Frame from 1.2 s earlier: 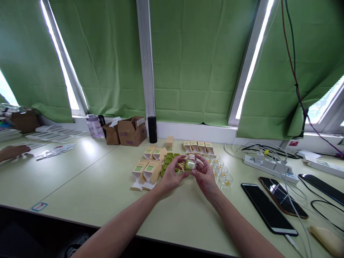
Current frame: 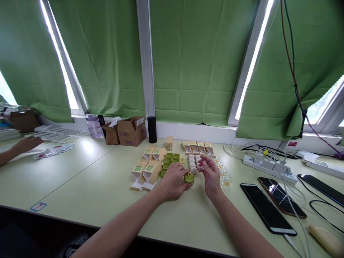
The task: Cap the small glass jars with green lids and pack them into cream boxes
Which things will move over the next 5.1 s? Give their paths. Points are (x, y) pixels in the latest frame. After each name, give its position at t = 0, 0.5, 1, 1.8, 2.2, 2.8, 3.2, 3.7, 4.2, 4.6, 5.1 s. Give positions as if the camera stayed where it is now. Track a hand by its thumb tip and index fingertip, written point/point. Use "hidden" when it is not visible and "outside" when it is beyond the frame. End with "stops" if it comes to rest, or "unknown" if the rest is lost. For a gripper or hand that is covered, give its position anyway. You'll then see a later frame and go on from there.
cream box with green label: (187, 145) (187, 145) (187, 145) (187, 142) (187, 136) (203, 148) (197, 152) (189, 162) (190, 164) (185, 164) (185, 155)
left hand: (190, 187)/(191, 177) (182, 166)/(186, 159) (181, 160)/(185, 160) (181, 152)/(186, 146) (180, 159)/(186, 149) (178, 178)/(190, 172) (188, 162)/(186, 148) (180, 162)/(183, 158) (180, 167)/(184, 165) (184, 169)/(181, 160) (182, 159)/(180, 152)
right hand: (202, 161)/(202, 158) (203, 160)/(202, 158) (203, 160)/(202, 158) (203, 160)/(201, 157) (202, 158)/(201, 156) (200, 156)/(201, 153) (195, 163)/(200, 152) (198, 165)/(196, 154) (199, 168)/(200, 157) (197, 171)/(198, 159) (195, 172)/(197, 159)

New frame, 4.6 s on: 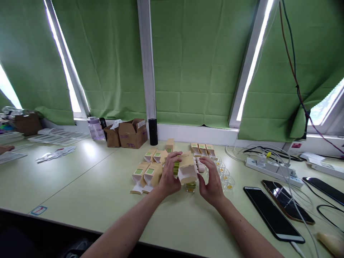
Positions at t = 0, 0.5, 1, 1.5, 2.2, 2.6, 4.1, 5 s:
cream box with green label: (187, 168) (186, 158) (189, 160) stops
left hand: (185, 172)/(183, 162) (183, 162)/(182, 154) (185, 163)/(181, 157) (187, 171)/(186, 158) (188, 169)/(187, 159) (188, 169)/(187, 159) (189, 172)/(189, 157) (189, 173)/(186, 156)

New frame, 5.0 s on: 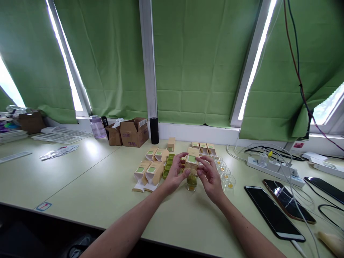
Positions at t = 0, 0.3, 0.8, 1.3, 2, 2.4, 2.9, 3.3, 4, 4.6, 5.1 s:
cream box with green label: (192, 159) (191, 158) (191, 159) (191, 159) (191, 159) (191, 159) (191, 159) (191, 159) (190, 154) (182, 161) (184, 166)
left hand: (190, 171)/(188, 155) (189, 169)/(186, 155) (189, 168)/(185, 156) (190, 168)/(185, 157) (190, 167)/(185, 158) (190, 166)/(185, 159) (191, 169)/(185, 159) (190, 168)/(186, 160) (186, 164)/(185, 152) (184, 164)/(179, 154) (183, 170)/(182, 157)
right hand: (200, 170)/(197, 159) (198, 171)/(195, 160) (196, 173)/(194, 161) (196, 172)/(195, 161) (197, 170)/(194, 162) (197, 170)/(194, 162) (198, 169)/(194, 162) (198, 169)/(194, 162) (196, 174)/(189, 164) (195, 179)/(192, 177) (199, 183)/(197, 176)

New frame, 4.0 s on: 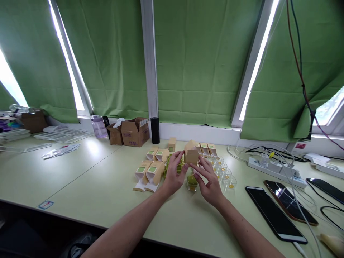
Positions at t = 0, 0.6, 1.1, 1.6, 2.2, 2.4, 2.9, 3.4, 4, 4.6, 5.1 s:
small glass jar with green lid: (192, 183) (192, 183) (198, 180) (199, 181) (200, 181) (200, 181) (200, 181) (203, 164) (194, 166) (196, 167) (194, 169)
cream box with green label: (191, 154) (183, 161) (185, 166) (189, 177) (189, 177) (188, 177) (188, 177) (189, 179) (190, 182) stops
left hand: (187, 164)/(186, 152) (185, 164)/(180, 154) (184, 170)/(183, 157) (188, 180)/(188, 164) (187, 170)/(191, 169) (186, 166)/(191, 163) (182, 167)/(187, 159) (182, 170)/(188, 159) (183, 173)/(191, 160) (180, 175)/(191, 160) (180, 176)/(190, 161)
right hand: (197, 174)/(190, 164) (196, 179)/(193, 177) (199, 183)/(198, 176) (201, 183)/(200, 176) (201, 183)/(200, 177) (201, 183)/(200, 177) (202, 184)/(200, 177) (205, 169)/(204, 161) (199, 170)/(197, 161) (201, 170)/(198, 162) (197, 174)/(194, 166)

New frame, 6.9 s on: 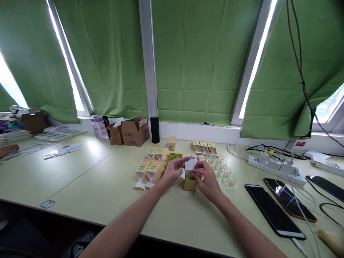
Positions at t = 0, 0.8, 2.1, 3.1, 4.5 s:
left hand: (182, 174)/(191, 160) (183, 171)/(190, 160) (188, 174)/(190, 162) (188, 173)/(189, 163) (185, 173)/(188, 171)
right hand: (193, 172)/(190, 176) (203, 164)/(202, 164) (198, 172)/(199, 164) (193, 173)/(197, 165) (197, 174)/(197, 176)

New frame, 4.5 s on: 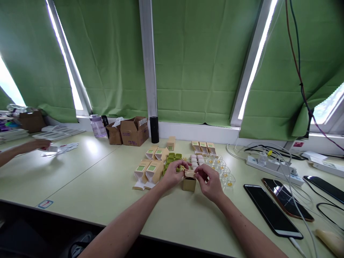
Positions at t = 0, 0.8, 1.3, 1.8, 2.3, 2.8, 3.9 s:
right hand: (196, 174)/(196, 176) (197, 177)/(196, 179) (197, 180)/(197, 183) (197, 181)/(196, 184) (197, 182)/(197, 184) (202, 175)/(198, 170) (203, 175)/(197, 167)

